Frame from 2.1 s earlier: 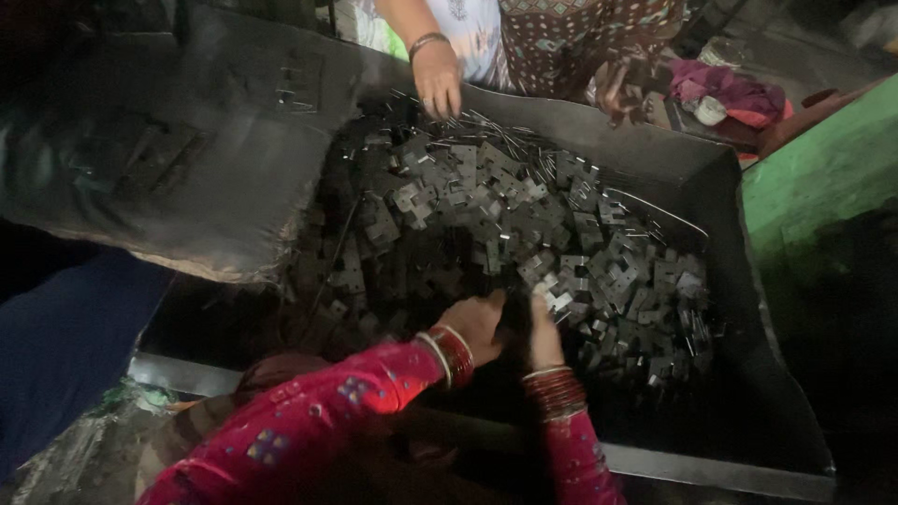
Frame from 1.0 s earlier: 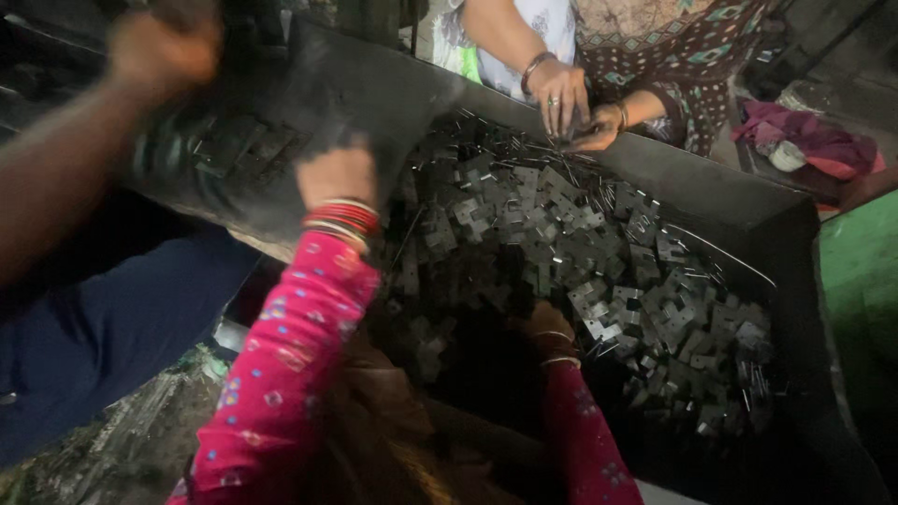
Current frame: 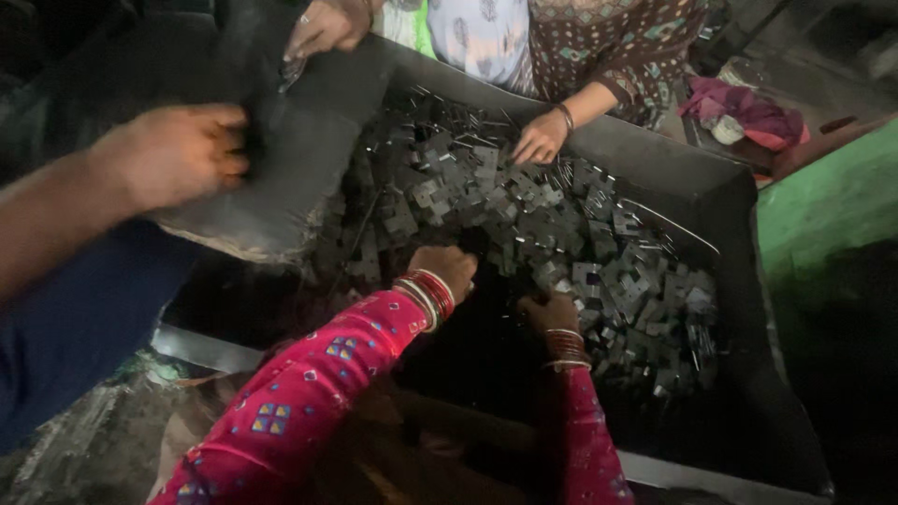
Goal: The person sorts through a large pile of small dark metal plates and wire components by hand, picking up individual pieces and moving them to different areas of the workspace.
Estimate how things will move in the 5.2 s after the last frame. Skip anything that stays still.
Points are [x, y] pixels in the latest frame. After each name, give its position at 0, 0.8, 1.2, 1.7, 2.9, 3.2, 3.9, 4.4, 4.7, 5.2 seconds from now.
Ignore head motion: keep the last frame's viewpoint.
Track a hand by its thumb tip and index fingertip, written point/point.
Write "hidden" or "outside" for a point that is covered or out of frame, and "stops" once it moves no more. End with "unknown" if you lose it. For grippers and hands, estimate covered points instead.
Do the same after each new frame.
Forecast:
notched metal hinge plate: hidden hidden [542, 265] [525, 265] [398, 187] [224, 137] hidden hidden hidden hidden
notched metal hinge plate: hidden hidden hidden hidden hidden hidden hidden [468, 252] [495, 249] [488, 262]
left hand: [469, 283]/[462, 274] [480, 309]/[471, 311] [527, 250]/[527, 257] [514, 267]/[514, 259] [420, 216]/[419, 218] [258, 146]/[255, 145] [466, 309]/[485, 290] [471, 280]/[482, 267] [496, 272]/[506, 245] [492, 256]/[486, 231]
right hand: [523, 304]/[542, 302] [540, 291]/[560, 257] [583, 275]/[589, 270] [527, 288]/[535, 289] [561, 311]/[563, 288] [556, 304]/[564, 281] [633, 305]/[618, 290] [534, 322]/[542, 322] [520, 331]/[539, 329] [617, 295]/[604, 295]

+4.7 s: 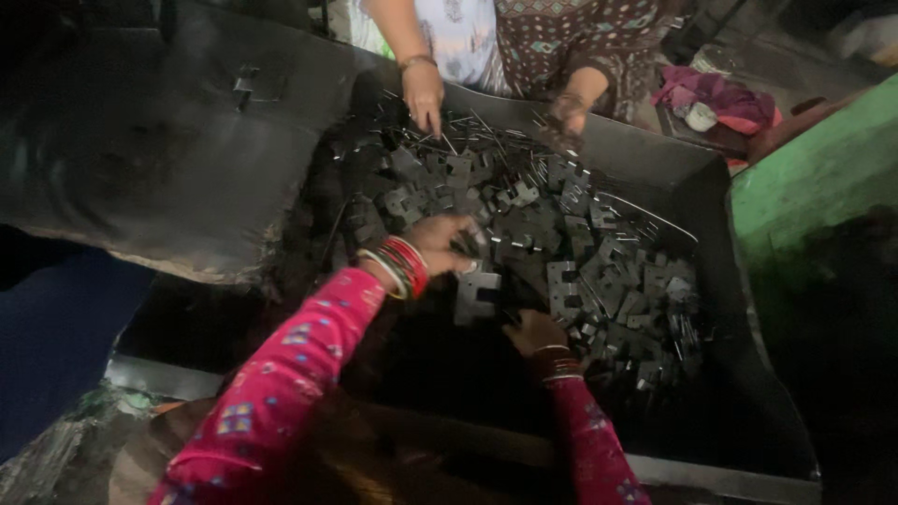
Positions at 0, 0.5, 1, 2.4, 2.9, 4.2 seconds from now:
notched metal hinge plate: [471, 243] [467, 256] [440, 222] [211, 164] stops
notched metal hinge plate: hidden hidden hidden hidden [466, 208] [350, 136]
left hand: [474, 266]/[483, 239] [470, 251]/[464, 225] [442, 249]/[441, 253] [432, 280]/[424, 283] [458, 227]/[456, 199] [371, 169]/[369, 163]
right hand: [503, 324]/[523, 321] [597, 284]/[585, 285] [512, 289]/[525, 303] [507, 297]/[508, 286] [580, 284]/[564, 277] [537, 288]/[549, 279]

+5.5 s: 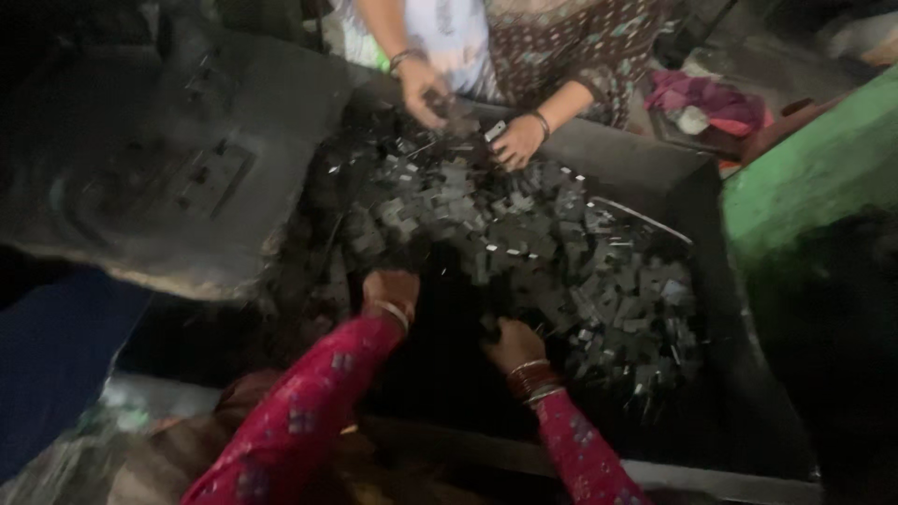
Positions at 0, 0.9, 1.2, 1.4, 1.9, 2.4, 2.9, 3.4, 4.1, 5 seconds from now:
notched metal hinge plate: hidden [491, 312] [461, 273] [473, 289] [400, 199] [260, 140] [230, 167] hidden hidden hidden
dark metal hinge plate: hidden hidden hidden hidden hidden hidden hidden [471, 281] [497, 311] [200, 161]
left hand: [397, 305]/[391, 306] [507, 337]/[491, 300] [451, 281]/[450, 262] [469, 284]/[475, 259] [414, 229]/[413, 234] [293, 165]/[281, 144] [405, 300]/[401, 305] [460, 247]/[463, 249] [483, 329]/[475, 318] [225, 163]/[212, 157]
right hand: [486, 339]/[496, 330] [525, 296]/[498, 301] [528, 306]/[551, 302] [578, 307]/[604, 296] [529, 312]/[550, 297] [542, 298]/[542, 293] [560, 304]/[563, 303] [475, 322]/[486, 311] [521, 311]/[509, 312] [534, 297]/[543, 290]

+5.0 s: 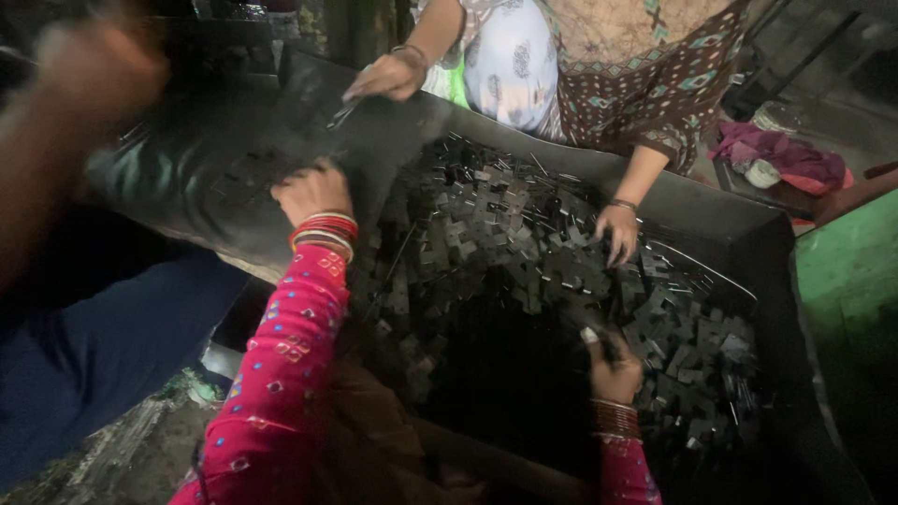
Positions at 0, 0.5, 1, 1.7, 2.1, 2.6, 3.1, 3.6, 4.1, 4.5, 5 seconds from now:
dark metal hinge plate: [302, 168] [318, 193] hidden hidden hidden hidden hidden hidden hidden hidden hidden
dark metal hinge plate: hidden hidden hidden [512, 246] [540, 347] [350, 156] [312, 186] [312, 186] [312, 186] [312, 186] hidden
dark metal hinge plate: hidden hidden hidden hidden hidden hidden hidden [462, 275] [472, 260] [473, 246] [535, 329]
left hand: [325, 172]/[314, 166] [463, 288]/[463, 291] [483, 301]/[486, 292] [494, 251]/[500, 229] [541, 353]/[536, 348] [361, 178]/[359, 169] [468, 254]/[467, 247] [463, 301]/[463, 290] [481, 268]/[472, 267] [471, 264]/[466, 253] [541, 342]/[539, 315]
right hand: [589, 335]/[599, 330] [687, 363]/[690, 345] [558, 372]/[571, 368] [635, 351]/[615, 342] [565, 345]/[545, 346] [584, 341]/[593, 317] [576, 359]/[580, 335] [652, 357]/[648, 350] [512, 337]/[516, 328] [520, 325]/[528, 322] [571, 338]/[551, 327]

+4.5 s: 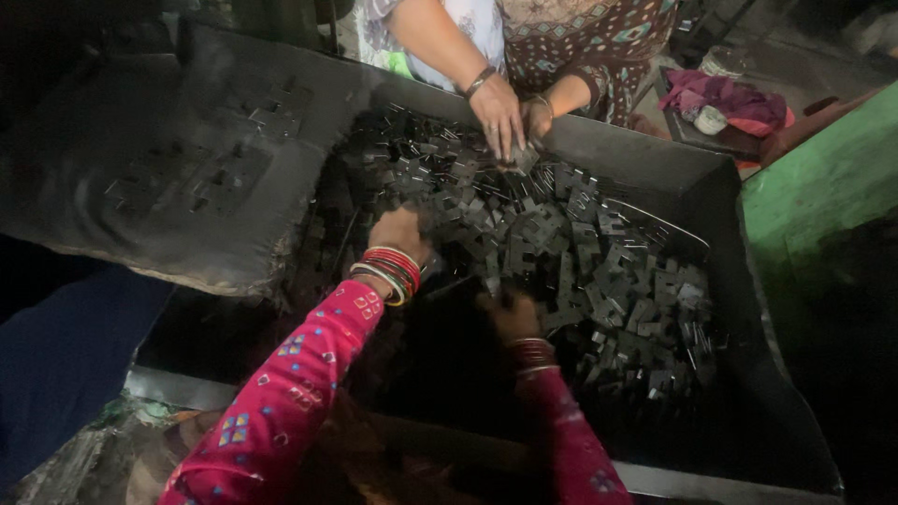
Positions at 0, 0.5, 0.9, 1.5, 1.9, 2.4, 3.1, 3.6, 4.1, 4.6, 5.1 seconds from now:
dark metal hinge plate: [424, 224] [496, 301] [364, 205] hidden hidden hidden hidden hidden hidden hidden hidden
notched metal hinge plate: hidden hidden hidden [526, 308] [577, 314] hidden hidden hidden hidden hidden hidden
notched metal hinge plate: hidden hidden hidden hidden hidden hidden hidden hidden hidden [450, 262] [486, 251]
left hand: [424, 243]/[418, 233] [503, 313]/[499, 286] [381, 234]/[380, 240] [430, 247]/[425, 244] [414, 299]/[412, 297] [411, 304]/[412, 296] [407, 301]/[403, 303] [421, 287]/[430, 274] [444, 308]/[438, 302] [453, 268]/[447, 263] [473, 250]/[482, 233]
right hand: [483, 298]/[491, 294] [534, 304]/[515, 295] [527, 308]/[530, 307] [517, 313]/[537, 311] [606, 305]/[591, 300] [506, 346]/[516, 338] [507, 336]/[514, 329] [560, 310]/[562, 306] [626, 306]/[610, 301] [559, 315]/[562, 323] [558, 310]/[537, 307]

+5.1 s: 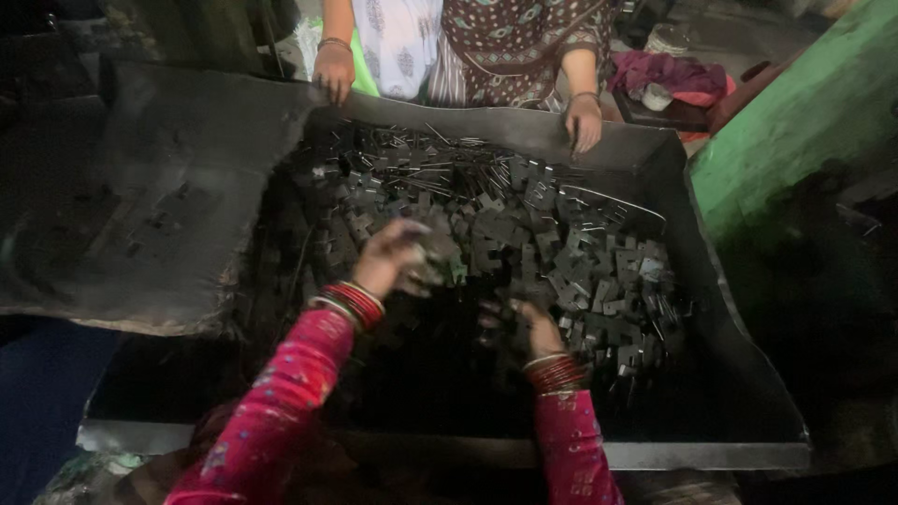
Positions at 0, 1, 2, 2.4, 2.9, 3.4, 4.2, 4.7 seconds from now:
notched metal hinge plate: [435, 250] [214, 185] hidden hidden hidden hidden hidden hidden
dark metal hinge plate: hidden hidden hidden hidden [462, 295] [397, 243] [172, 218] hidden
left hand: [421, 251]/[430, 233] [237, 206]/[241, 216] [391, 322]/[391, 323] [403, 322]/[396, 319] [464, 302]/[452, 283] [403, 269]/[398, 271] [374, 291]/[369, 296] [353, 276]/[351, 269]
right hand: [517, 300]/[498, 299] [510, 346]/[516, 326] [560, 300]/[551, 298] [490, 332]/[507, 321] [524, 311]/[503, 311] [517, 317]/[520, 296] [515, 317]/[524, 295] [499, 323]/[507, 311]

